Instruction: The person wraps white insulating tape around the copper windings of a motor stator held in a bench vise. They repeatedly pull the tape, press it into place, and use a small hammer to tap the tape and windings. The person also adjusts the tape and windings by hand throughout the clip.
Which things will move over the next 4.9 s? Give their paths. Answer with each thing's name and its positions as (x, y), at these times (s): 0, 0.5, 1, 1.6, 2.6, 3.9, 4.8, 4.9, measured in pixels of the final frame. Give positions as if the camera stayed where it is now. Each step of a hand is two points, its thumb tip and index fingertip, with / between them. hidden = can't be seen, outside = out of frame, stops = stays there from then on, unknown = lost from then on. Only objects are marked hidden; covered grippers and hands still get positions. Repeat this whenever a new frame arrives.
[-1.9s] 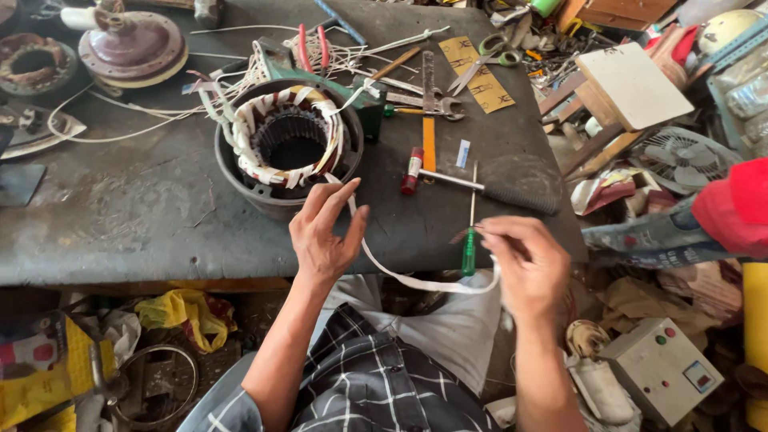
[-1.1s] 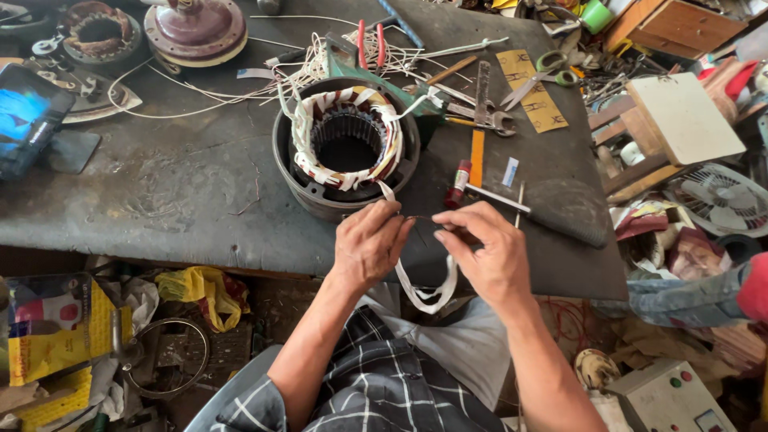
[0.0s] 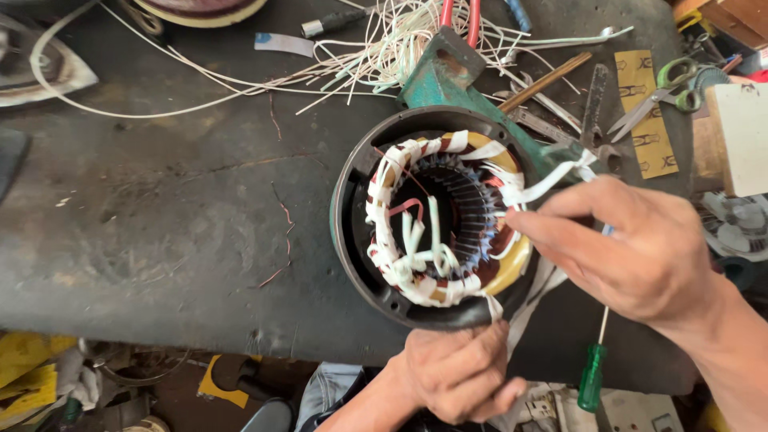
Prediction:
white insulating tape strip: (528, 306) (538, 284) (535, 296) (531, 310) (530, 313) (523, 317) (498, 290) (499, 292)
copper wire lacing needle: (498, 216) (495, 232) (494, 240) hidden hidden hidden hidden hidden
left hand: (515, 369)/(497, 350) (515, 366)/(496, 354) (511, 361)/(495, 355) (513, 360)/(496, 353) (510, 361)/(497, 353) (503, 355)/(497, 348) (496, 332)/(495, 332) (495, 332)/(496, 332)
right hand: (531, 232)/(513, 214) (536, 241)/(516, 219) (544, 255)/(511, 230) (518, 242)/(482, 230) (485, 258)/(488, 248) (456, 245)/(455, 243) (423, 220)/(426, 213) (434, 228)/(428, 219)

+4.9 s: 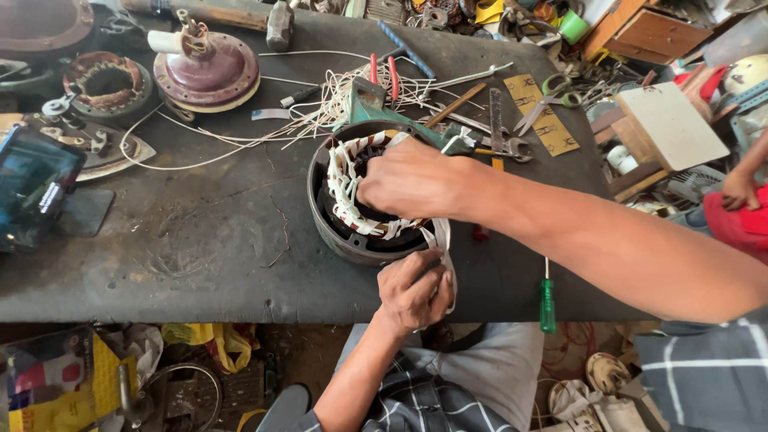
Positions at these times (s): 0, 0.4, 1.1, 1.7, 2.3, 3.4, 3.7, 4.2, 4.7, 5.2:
white insulating tape strip: (440, 238) (438, 237) (428, 225) (429, 240) (425, 243) (426, 262) (424, 255) (423, 256) (411, 257) (408, 259)
copper wire lacing needle: hidden hidden (433, 196) (432, 208) (430, 218) (429, 221) (430, 220) (427, 221) (423, 222) (420, 219)
left hand: (447, 269)/(445, 268) (445, 267)/(442, 269) (444, 266)/(437, 273) (415, 259)/(422, 275) (414, 254)/(430, 260) (412, 266)/(417, 283) (412, 268)/(417, 284) (416, 279)/(417, 287) (339, 252)/(383, 270) (395, 220)/(402, 175)
right hand: (384, 203)/(379, 199) (392, 192)/(387, 191) (442, 200)/(439, 190) (439, 222)/(441, 213) (441, 222)/(446, 215) (432, 224)/(444, 226) (434, 224)/(446, 223) (432, 226)/(443, 228) (429, 223)/(435, 224) (426, 219)/(433, 220)

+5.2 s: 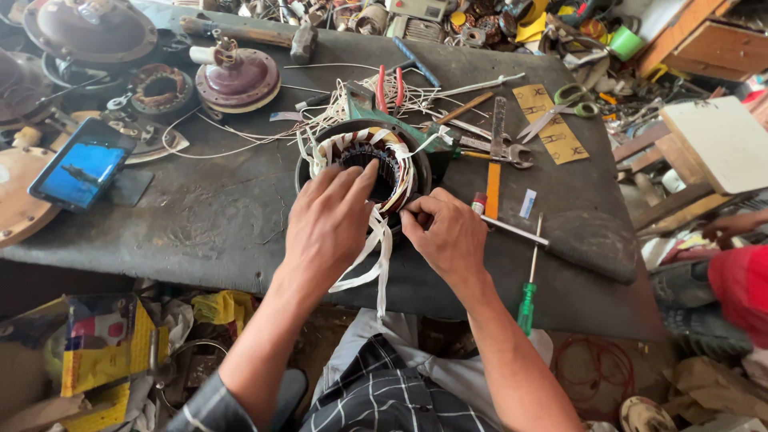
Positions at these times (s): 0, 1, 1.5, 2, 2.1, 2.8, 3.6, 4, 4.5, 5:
copper wire lacing needle: (400, 212) (399, 206) (416, 195) (408, 204) (406, 204) (404, 207) (406, 209) (405, 213) (408, 217) (420, 218)
left hand: (362, 207)/(368, 165) (371, 162)/(392, 141) (370, 162)/(392, 152) (380, 171)/(389, 161) (380, 170)/(389, 161) (382, 170)/(390, 167) (385, 176)/(395, 172) (390, 184)/(402, 170) (378, 190)/(401, 174) (393, 190)/(418, 162)
right hand: (405, 213)/(412, 215) (406, 207)/(415, 209) (424, 196)/(429, 194) (416, 212)/(416, 202) (414, 212)/(416, 203) (410, 215)/(418, 211) (410, 210)/(420, 210) (410, 215)/(418, 216) (418, 223)/(419, 218) (434, 236)/(430, 222)

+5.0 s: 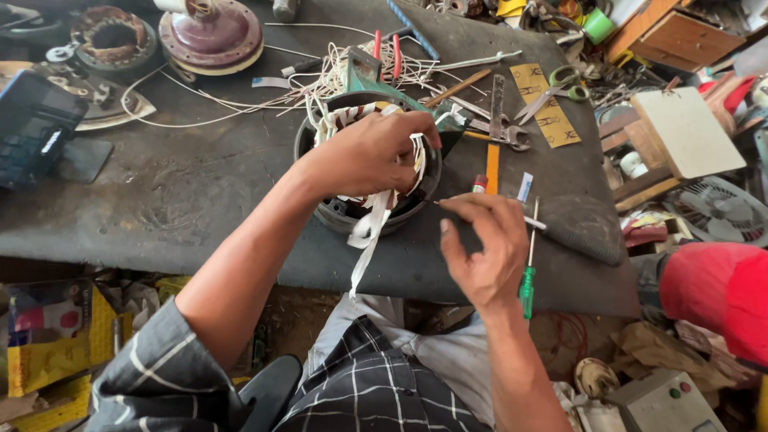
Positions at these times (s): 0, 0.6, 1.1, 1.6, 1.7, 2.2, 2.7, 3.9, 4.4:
white insulating tape strip: (372, 228) (436, 188) (431, 145) (442, 188) (453, 192) (444, 203) (284, 180) (406, 180) (441, 176)
left hand: (406, 171)/(433, 141) (507, 129)/(521, 68) (501, 193)/(507, 110) (445, 156)/(494, 79) (421, 159)/(486, 71) (331, 203)/(338, 125) (120, 194)/(110, 150) (394, 205)/(389, 151) (389, 198)/(369, 144)
right hand: (449, 221)/(448, 207) (383, 243)/(401, 202) (439, 182)/(434, 180) (390, 166)/(374, 129) (402, 168)/(383, 129) (414, 177)/(397, 176) (444, 159)/(422, 194) (417, 166)/(404, 154) (408, 191)/(395, 148)

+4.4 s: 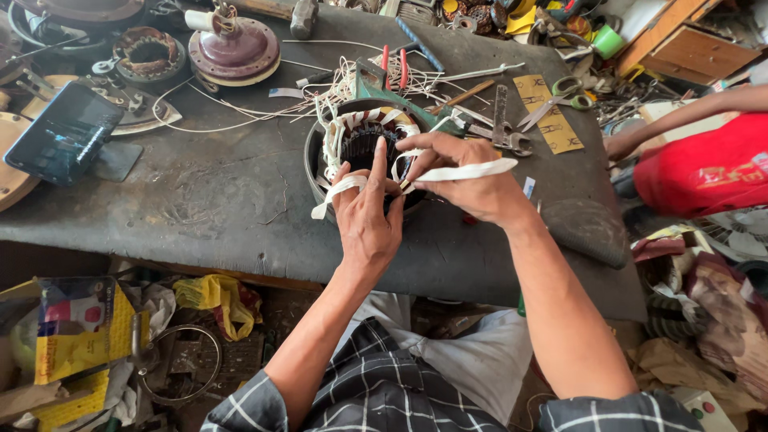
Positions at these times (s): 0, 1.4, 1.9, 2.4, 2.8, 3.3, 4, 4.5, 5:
white insulating tape strip: (444, 174) (400, 127) (410, 136) (417, 163) (413, 159) (422, 173) (423, 167) (358, 192) (387, 172)
copper wire lacing needle: (438, 201) (438, 201) (438, 201) (438, 201) (420, 203) (439, 209) hidden hidden hidden
left hand: (395, 196)/(376, 142) (401, 205)/(385, 155) (411, 216)/(394, 160) (411, 215)/(395, 155) (408, 215)/(392, 155) (407, 214)/(391, 157) (405, 215)/(399, 197) stops
right hand: (413, 187)/(401, 146) (400, 181)/(394, 165) (387, 166)/(398, 152) (422, 143)/(392, 118) (429, 208)/(419, 194) (482, 201)/(463, 197) (429, 205)/(434, 175) (394, 181)/(385, 152) (360, 179)/(365, 172)

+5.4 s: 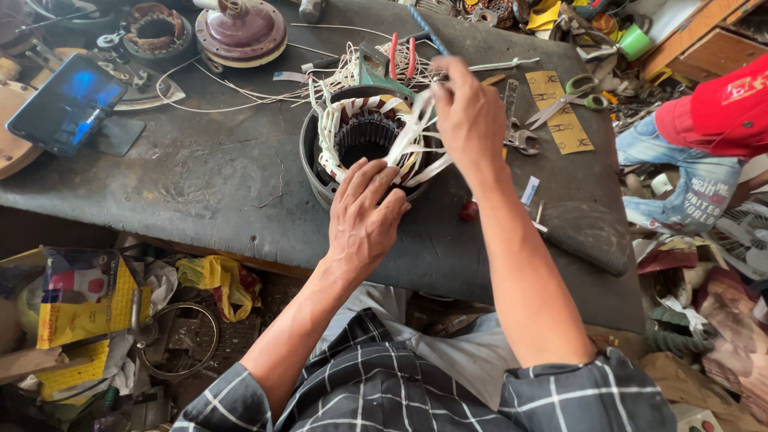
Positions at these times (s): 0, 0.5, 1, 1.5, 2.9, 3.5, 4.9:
white insulating tape strip: (414, 134) (411, 155) (518, 276) (438, 227) (444, 221) (447, 246) (420, 257)
motor stator in green housing: (370, 149) (370, 149) (370, 149) (370, 149) (370, 149) (370, 149) (381, 163)
left hand: (405, 207)/(398, 197) (407, 211)/(395, 200) (407, 213)/(390, 206) (408, 209)/(393, 203) (406, 214)/(386, 195) (410, 211)/(392, 192) (391, 241)/(375, 205)
right hand: (432, 85)/(434, 68) (427, 201)/(439, 204) (625, 354)/(622, 339) (448, 229)/(446, 214) (464, 231)/(464, 229) (461, 228)/(464, 201) (439, 290)/(428, 290)

